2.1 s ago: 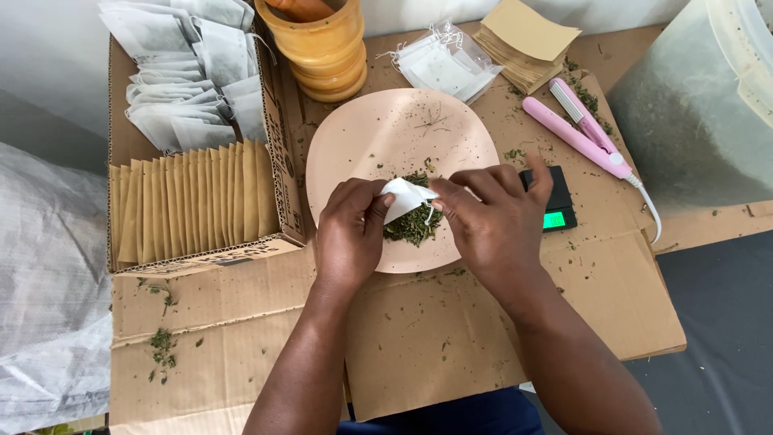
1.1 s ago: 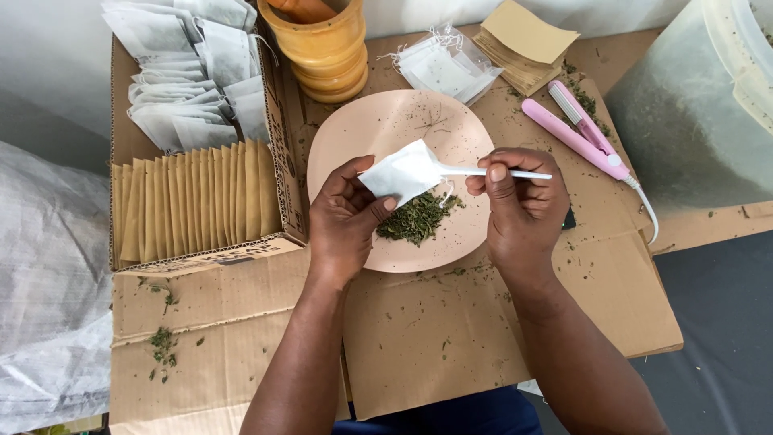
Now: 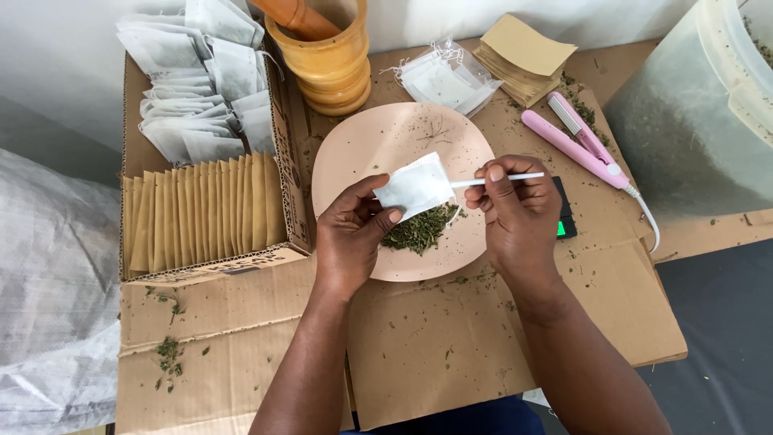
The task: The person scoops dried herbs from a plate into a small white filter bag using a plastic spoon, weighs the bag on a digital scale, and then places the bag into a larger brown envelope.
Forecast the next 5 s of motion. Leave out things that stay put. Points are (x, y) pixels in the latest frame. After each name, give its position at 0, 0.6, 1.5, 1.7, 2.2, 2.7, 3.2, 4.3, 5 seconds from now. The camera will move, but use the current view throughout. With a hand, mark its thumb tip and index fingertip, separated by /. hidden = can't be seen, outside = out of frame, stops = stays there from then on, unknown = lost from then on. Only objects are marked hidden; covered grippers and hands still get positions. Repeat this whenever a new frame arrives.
small white filter bag: (415, 186) (412, 185) (410, 186) (408, 185) (409, 186) (409, 187) (406, 184) (376, 169) (347, 164)
white plastic spoon: (471, 182) (472, 182) (471, 185) (474, 183) (472, 182) (472, 183) (482, 179) (498, 163) (436, 183)
left hand: (400, 216)/(384, 181) (396, 213)/(383, 182) (390, 209)/(377, 179) (389, 206)/(374, 176) (390, 207)/(374, 176) (391, 207)/(374, 175) (387, 203)/(370, 173) (359, 194)/(332, 163) (351, 193)/(332, 166)
right hand: (495, 165)/(496, 168) (497, 166)/(499, 167) (494, 170)/(496, 171) (499, 168)/(501, 169) (498, 165)/(498, 168) (492, 170)/(493, 172) (505, 164)/(505, 167) (536, 149)/(536, 153) (473, 170)/(475, 172)

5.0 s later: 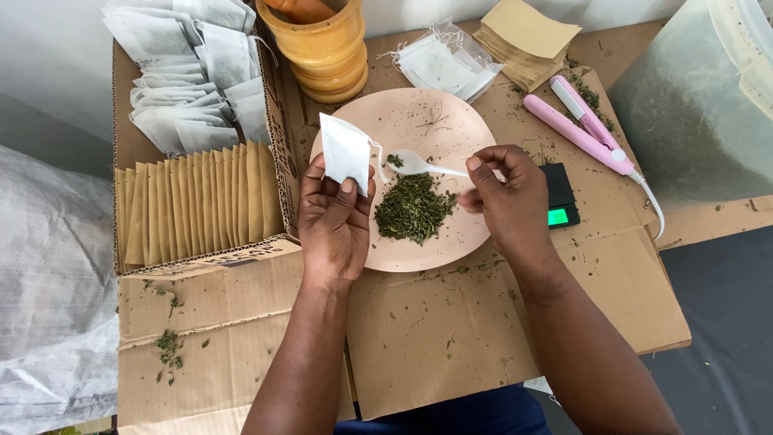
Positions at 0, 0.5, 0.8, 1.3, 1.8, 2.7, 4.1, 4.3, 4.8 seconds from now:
small white filter bag: (345, 152) (406, 172) (425, 189) (417, 195) (406, 189) (402, 194) (397, 190) stops
left hand: (349, 182)/(330, 155) (396, 199)/(378, 166) (415, 203)/(411, 176) (417, 207)/(419, 179) (423, 216)/(413, 186) (411, 203)/(408, 186) (395, 192)/(396, 182) stops
right hand: (475, 156)/(476, 158) (433, 196)/(437, 191) (445, 188)/(448, 188) (447, 184)/(446, 187) (441, 185)/(441, 182) (434, 191)/(436, 192) (611, 207)/(595, 200) (607, 211)/(587, 206) (604, 214)/(582, 210)

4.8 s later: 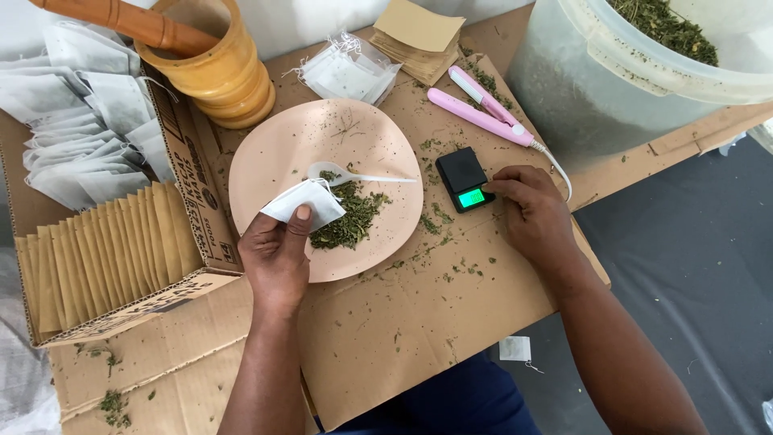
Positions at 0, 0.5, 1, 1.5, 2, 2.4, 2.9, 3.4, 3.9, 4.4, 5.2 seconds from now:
small white filter bag: (304, 203) (306, 203) (307, 204) (305, 204) (305, 204) (306, 205) (307, 204) (308, 204) (307, 204) (308, 205) (328, 213)
left hand: (303, 205)/(302, 193) (302, 206)/(303, 194) (304, 208)/(304, 195) (302, 208)/(303, 196) (304, 207)/(304, 196) (305, 206)/(303, 194) (306, 208)/(308, 198) (306, 208)/(307, 198) (304, 208)/(306, 199) (307, 208)/(308, 197) (331, 215)/(332, 206)
right hand: (507, 187)/(488, 187) (488, 174)/(472, 163) (494, 170)/(465, 169) (490, 169)/(465, 168) (489, 169)/(466, 168) (512, 172)/(474, 167) (527, 169)/(484, 185) (524, 168)/(486, 186) (521, 167)/(485, 185) (534, 169)/(490, 182) (376, 224)/(368, 188)

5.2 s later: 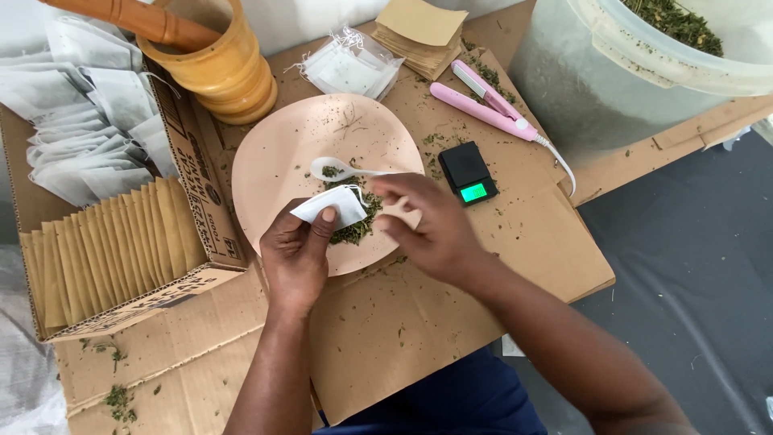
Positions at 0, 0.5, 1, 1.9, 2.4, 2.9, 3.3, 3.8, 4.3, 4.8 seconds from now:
small white filter bag: (332, 208) (354, 202) (475, 150) (466, 154) stops
right hand: (381, 218)/(373, 182) (376, 200)/(372, 185) (491, 148)/(497, 122) (485, 150)/(484, 130) (504, 141)/(499, 131) (533, 127)/(514, 131) stops

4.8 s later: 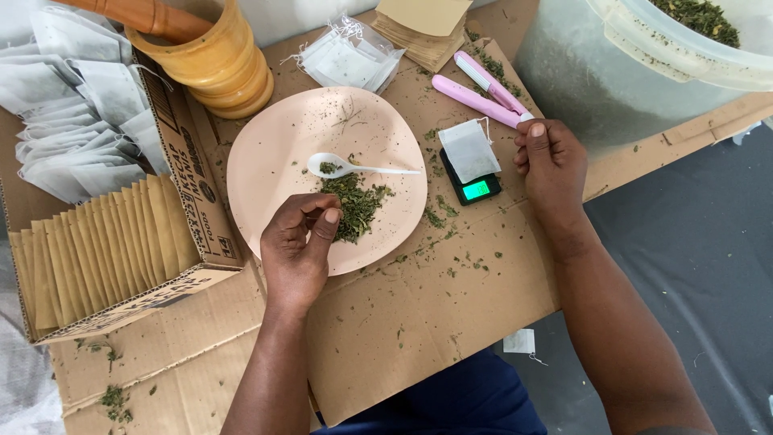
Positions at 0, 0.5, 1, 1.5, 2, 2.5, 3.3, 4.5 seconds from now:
small white filter bag: (469, 150) (469, 150) (469, 150) (469, 150) (469, 150) (469, 150) (470, 150) (279, 194)
brown paper envelope: (423, 12) (423, 12) (423, 12) (423, 12) (423, 12) (423, 12) (423, 12) (407, 5)
left hand: (332, 209)/(334, 200) (330, 209)/(332, 201) (318, 204)/(318, 198) (317, 203)/(321, 198) (295, 200)/(302, 198) (289, 198)/(296, 200) (294, 198)/(301, 199) (273, 200)/(271, 191)
right hand: (542, 122)/(520, 127) (541, 122)/(519, 126) (540, 122)/(519, 126) (541, 123)/(519, 127) (540, 123)/(519, 127) (525, 124)/(511, 125) (469, 125)/(461, 115) (434, 40)/(426, 9)

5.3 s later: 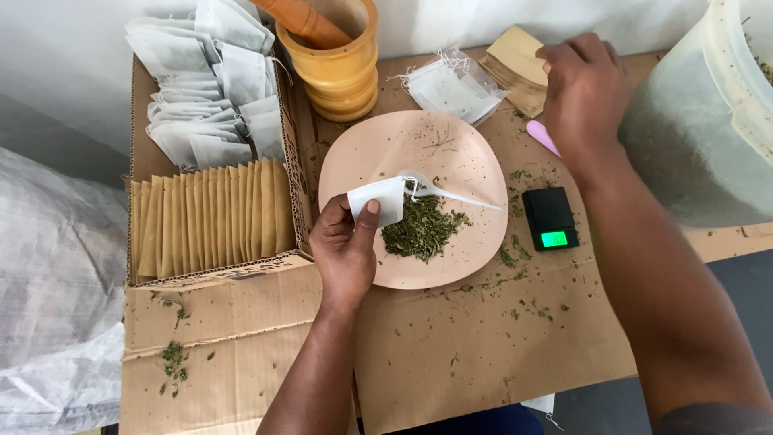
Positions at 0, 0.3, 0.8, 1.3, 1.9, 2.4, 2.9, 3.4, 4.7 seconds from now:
small white filter bag: (377, 202) (383, 213) (402, 228) (417, 233) (425, 288) (412, 285) stops
brown paper envelope: (522, 56) (477, 142) (419, 217) (406, 210) (383, 189) (396, 194) (398, 198) (409, 185) (373, 186)
left hand: (373, 205)/(372, 201) (382, 210)/(380, 205) (399, 224)/(396, 220) (405, 227)/(397, 216) (369, 205)/(359, 194) (376, 207)/(351, 180) (373, 212)/(342, 177) (385, 211)/(360, 175) (385, 195)/(394, 185)
right hand: (566, 66)/(537, 51) (502, 148)/(529, 103) (454, 205)/(460, 175) (434, 217)/(434, 215) (441, 271)/(432, 263) (434, 266)/(423, 247) (447, 198)/(447, 159) (436, 194)/(448, 162) (421, 206)/(412, 209)

